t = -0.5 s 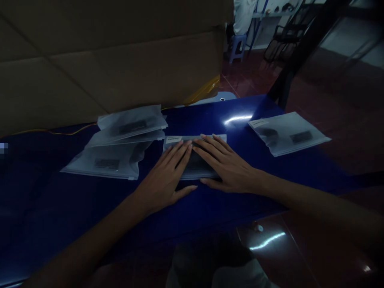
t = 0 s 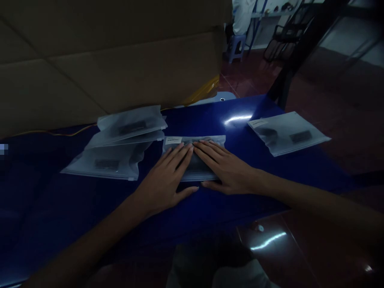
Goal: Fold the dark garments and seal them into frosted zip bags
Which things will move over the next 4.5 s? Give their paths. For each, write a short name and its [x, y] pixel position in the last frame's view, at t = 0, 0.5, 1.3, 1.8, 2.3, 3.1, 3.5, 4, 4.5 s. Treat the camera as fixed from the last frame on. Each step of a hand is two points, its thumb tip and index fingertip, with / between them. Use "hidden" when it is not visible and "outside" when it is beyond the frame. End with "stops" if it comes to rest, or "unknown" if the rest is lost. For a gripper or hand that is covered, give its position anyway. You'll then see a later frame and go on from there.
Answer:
frosted zip bag with dark garment: [194, 158] [194, 158] [197, 175] [119, 116] [114, 123] stops
frosted zip bag with dark garment: [289, 133] [289, 133] [289, 133] [289, 133] [289, 133] [289, 133] [289, 133] [289, 133] [281, 132]
left hand: [199, 190]/[196, 148] [185, 173]/[197, 151] [171, 164]/[197, 160] [103, 123]/[104, 106] [181, 163]/[187, 136] unknown
right hand: [200, 188]/[192, 149] [199, 181]/[192, 153] [228, 136]/[216, 118] [204, 158]/[197, 142] [203, 162]/[197, 145] [200, 175]/[196, 146] [201, 173]/[196, 146] [212, 147]/[212, 127] [235, 133]/[245, 124]

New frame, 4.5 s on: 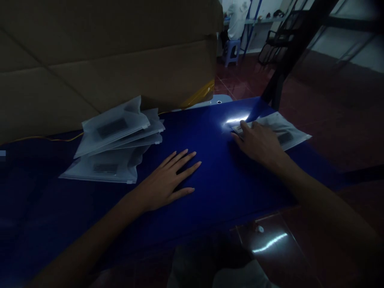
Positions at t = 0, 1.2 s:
frosted zip bag with dark garment: [274, 133] [208, 148]
left hand: [194, 191]/[202, 163] [176, 161]/[185, 159]
right hand: [232, 134]/[241, 126] [203, 168]/[190, 152]

